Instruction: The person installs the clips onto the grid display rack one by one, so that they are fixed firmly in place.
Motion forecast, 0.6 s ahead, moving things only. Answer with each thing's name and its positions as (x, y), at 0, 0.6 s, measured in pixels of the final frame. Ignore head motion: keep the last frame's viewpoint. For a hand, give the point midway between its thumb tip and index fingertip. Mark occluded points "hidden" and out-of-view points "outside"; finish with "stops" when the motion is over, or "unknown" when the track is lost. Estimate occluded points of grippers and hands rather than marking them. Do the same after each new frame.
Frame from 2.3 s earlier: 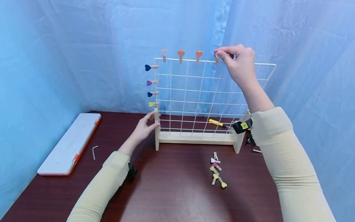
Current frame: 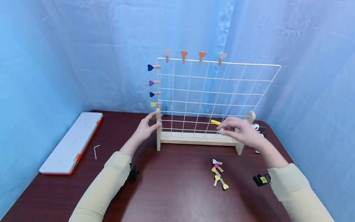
white heart clip: (221, 131) (248, 62)
right hand: (222, 131) (249, 64)

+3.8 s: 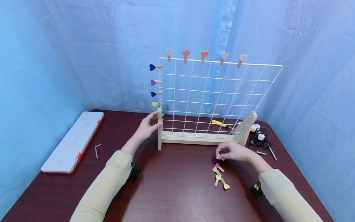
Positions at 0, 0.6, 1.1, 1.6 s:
white heart clip: (220, 157) (247, 112) (277, 61) (260, 59)
right hand: (220, 156) (248, 109) (282, 56) (266, 52)

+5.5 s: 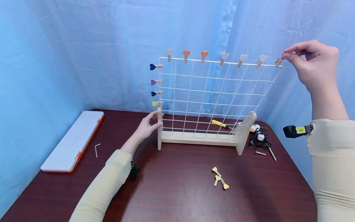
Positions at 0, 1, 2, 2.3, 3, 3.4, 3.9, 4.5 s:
yellow heart clip: (216, 171) (216, 171) (216, 171) (215, 170) (225, 154) (255, 112) (286, 82) (279, 79)
right hand: (286, 53) (281, 56) (215, 159) (215, 168) (225, 150) (260, 111) (292, 83) (286, 78)

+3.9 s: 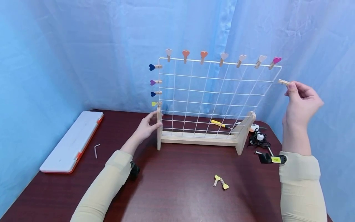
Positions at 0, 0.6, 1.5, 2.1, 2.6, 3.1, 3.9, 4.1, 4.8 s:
yellow heart clip: (285, 83) (278, 79) stops
yellow heart clip: (216, 180) (216, 180) (216, 180) (216, 180) (215, 180) (214, 181) (224, 150) (238, 128) (271, 95)
right hand: (291, 83) (285, 78) (254, 108) (219, 162) (218, 176) (214, 178) (228, 149) (244, 129) (276, 95)

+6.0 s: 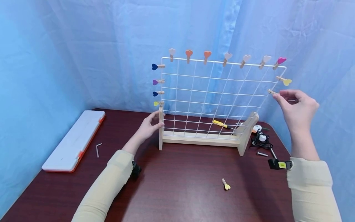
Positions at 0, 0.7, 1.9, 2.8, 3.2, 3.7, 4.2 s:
yellow heart clip: (226, 185) (226, 185) (232, 180) (257, 130) (273, 118) (269, 110) (265, 105)
right hand: (279, 94) (230, 152) (227, 176) (254, 131) (271, 118) (268, 109) (266, 105)

